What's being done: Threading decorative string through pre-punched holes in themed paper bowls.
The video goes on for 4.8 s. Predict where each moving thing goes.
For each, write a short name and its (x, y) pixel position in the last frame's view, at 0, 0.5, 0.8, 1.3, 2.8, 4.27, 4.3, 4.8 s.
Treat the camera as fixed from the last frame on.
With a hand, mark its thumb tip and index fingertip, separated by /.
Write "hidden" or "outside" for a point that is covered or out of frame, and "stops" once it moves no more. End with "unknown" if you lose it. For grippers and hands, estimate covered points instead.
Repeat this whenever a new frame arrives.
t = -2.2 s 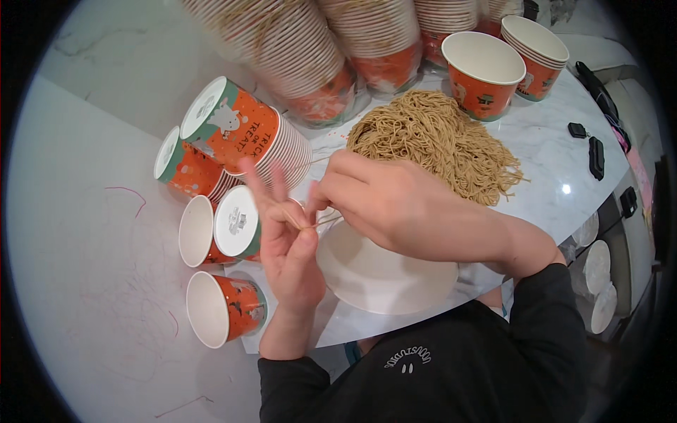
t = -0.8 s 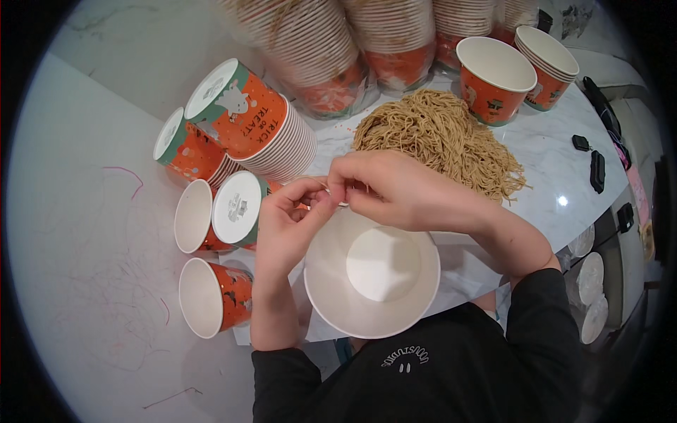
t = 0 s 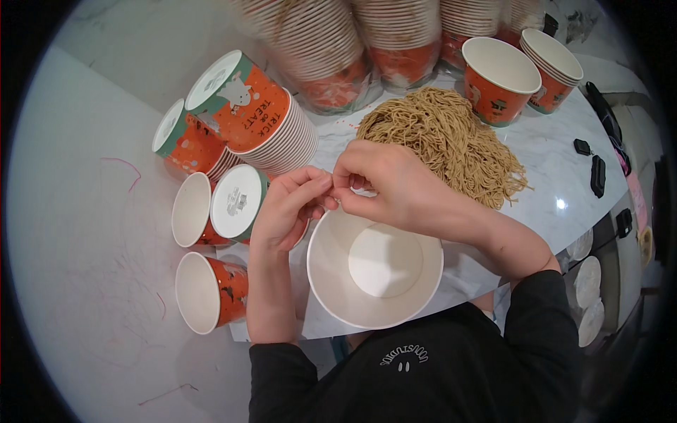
piece of tan twine: (336, 195) (341, 198) (339, 189) (342, 185) (346, 178) stops
left hand: (322, 177)/(331, 181) (323, 175)/(338, 188) (332, 180)/(338, 185) (332, 181)/(334, 181) (338, 174)/(333, 168) (330, 178)/(331, 163) (333, 180)/(333, 165) (334, 182)/(329, 175)
right hand: (341, 196)/(350, 183) (345, 191)/(346, 184) (349, 191)/(348, 182) (351, 185)/(357, 178) (351, 170)/(352, 166) (342, 168)/(345, 176) stops

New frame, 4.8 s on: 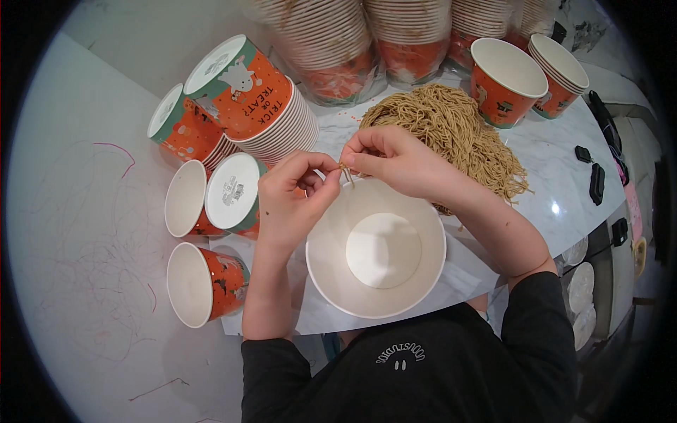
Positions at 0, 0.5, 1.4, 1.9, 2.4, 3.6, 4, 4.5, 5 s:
orange Halloween paper bowl: (377, 247) (375, 249) (374, 251) (373, 251) (372, 252) (334, 208) stops
piece of tan twine: (346, 172) (346, 176) (332, 177) (333, 180) (333, 185) (328, 216) (347, 180) (339, 222) (366, 207)
left hand: (335, 175)/(331, 167) (338, 178)/(332, 173) (319, 161)/(326, 171) (321, 170)/(326, 170) (315, 170)/(321, 169) (315, 219)/(302, 206) (304, 227)/(308, 220) (332, 223)/(329, 221) (309, 257)/(313, 237)
right hand: (344, 163)/(345, 169) (345, 165)/(347, 168) (339, 183)/(351, 182) (345, 182)/(353, 180) (353, 184)/(359, 178) (337, 223)/(318, 194) (402, 132)/(402, 131) (341, 233)/(328, 200) (380, 210)/(375, 204)

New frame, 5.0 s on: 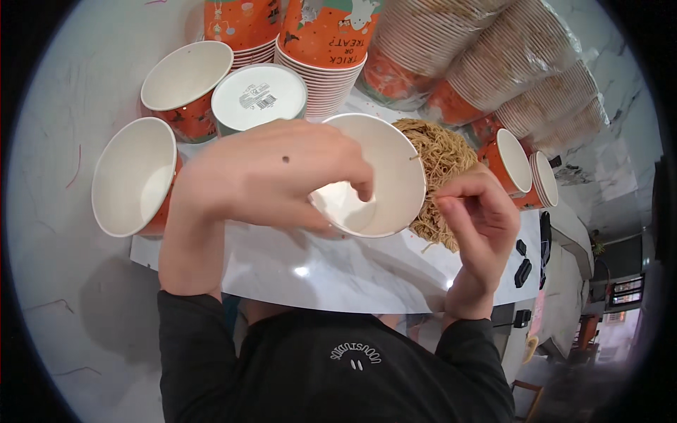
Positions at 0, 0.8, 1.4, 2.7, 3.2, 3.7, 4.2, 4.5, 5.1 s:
orange Halloween paper bowl: (368, 178) (398, 181) (397, 171) (395, 188) (393, 191) (379, 202) (389, 215) (390, 214) (390, 244)
piece of tan twine: (427, 194) (436, 178) hidden (427, 167) (426, 167) (419, 174) (427, 178) (425, 188) (397, 192)
left hand: (327, 211)/(344, 193) (395, 176)/(417, 133) (397, 187)/(423, 132) (405, 183)/(421, 148) (403, 159)/(424, 149) (407, 175)/(413, 175) (404, 189)/(402, 183) (407, 178)/(404, 176) (410, 182)/(416, 172)
right hand: (437, 202)/(441, 195) (423, 197)/(435, 189) (419, 206)/(422, 188) (433, 177)/(442, 167) (430, 181)/(436, 168) (424, 184)/(428, 170) (446, 186)/(442, 171) (414, 209)/(432, 174) (410, 203)/(411, 196)

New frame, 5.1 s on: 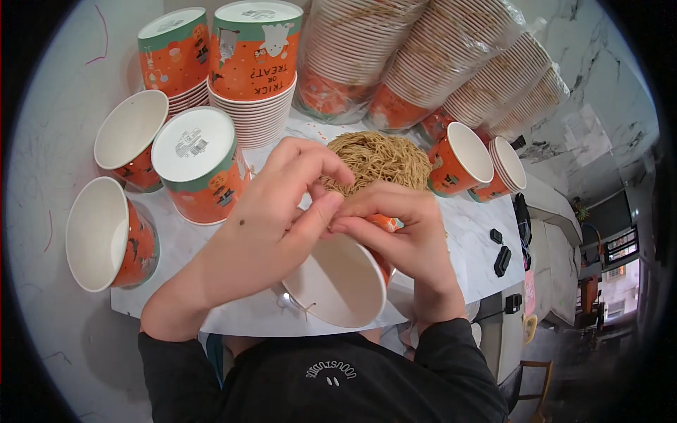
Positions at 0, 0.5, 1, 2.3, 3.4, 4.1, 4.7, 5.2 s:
orange Halloween paper bowl: (336, 266) (331, 277) (311, 255) (335, 258) (316, 272) stops
piece of tan twine: (328, 217) (344, 206) (318, 197) (321, 188) (280, 265) (274, 265) (276, 262) (278, 260)
left hand: (339, 206)/(344, 194) (333, 189)/(326, 212) (326, 196)/(358, 172) (321, 155)/(322, 166) (306, 197)/(310, 171) (308, 191)/(319, 187) (322, 183)/(319, 190) (317, 184)/(311, 186)
right hand: (345, 225)/(345, 217) (357, 222)/(357, 217) (351, 193)/(351, 187) (337, 188)/(336, 179) (324, 192)/(320, 188) (320, 209)/(333, 190) (330, 196)/(335, 185) (332, 192)/(334, 181)

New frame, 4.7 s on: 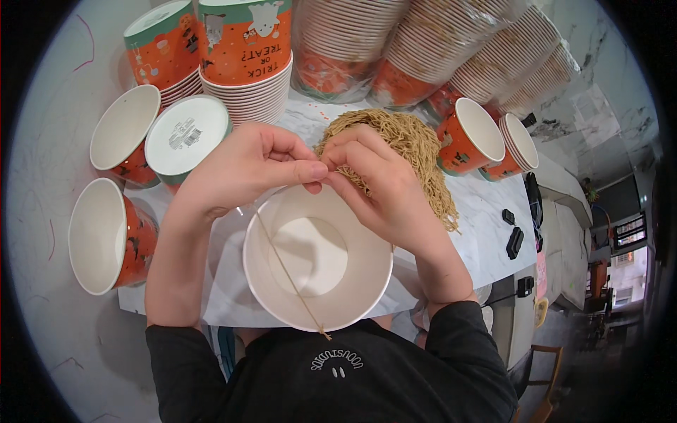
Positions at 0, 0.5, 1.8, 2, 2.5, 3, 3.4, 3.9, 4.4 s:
piece of tan twine: (275, 252) (277, 250) (295, 248) (293, 249) (278, 250) (287, 242) (288, 238) (293, 240) (300, 240)
left hand: (320, 166)/(318, 172) (315, 167)/(309, 169) (308, 158)/(303, 152) (308, 153)/(306, 150) (303, 164)/(310, 160) (311, 150)/(311, 144) (318, 148)/(319, 136) (320, 150)/(313, 139) (321, 151)/(310, 141)
right hand: (330, 179)/(334, 167) (332, 174)/(333, 163) (327, 166)/(328, 155) (325, 166)/(323, 155) (321, 175)/(319, 164) (331, 157)/(333, 149) (333, 145)/(332, 142) (330, 165)/(339, 154) (335, 165)/(339, 154)

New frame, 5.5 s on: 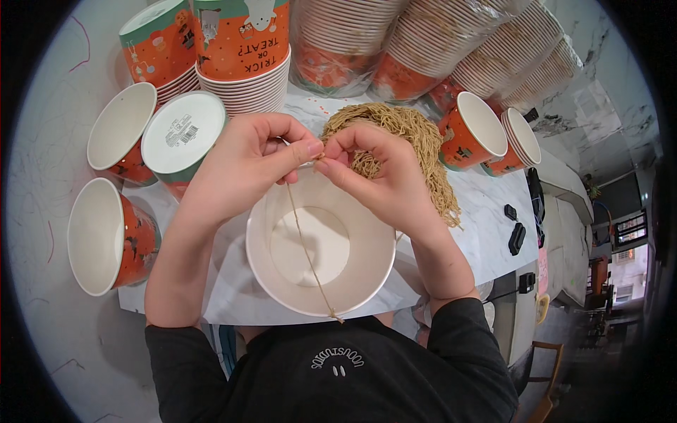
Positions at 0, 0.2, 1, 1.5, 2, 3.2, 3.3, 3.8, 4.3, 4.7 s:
orange Halloween paper bowl: (319, 242) (320, 242) (317, 243) (317, 243) (320, 248) (351, 84) (346, 50) (183, 94) (216, 129) (226, 144)
piece of tan twine: (300, 233) (301, 233) (289, 238) (282, 239) (312, 252) (366, 138) (279, 139) hidden hidden hidden
left hand: (319, 147)/(316, 151) (313, 147)/(312, 148) (296, 162)/(286, 161) (303, 171)/(294, 166) (332, 192)/(339, 125) (229, 194)/(208, 128) (177, 143)/(162, 109) (82, 175)/(90, 149) (192, 163)/(156, 102) (223, 180)/(241, 115)
right hand: (325, 168)/(332, 158) (326, 169)/(332, 159) (333, 173)/(339, 164) (331, 179)/(337, 168) (321, 188)/(318, 175) (380, 139)/(358, 135) (366, 130)/(361, 103) (221, 104)/(238, 52) (280, 145)/(277, 91) (379, 121)/(374, 114)

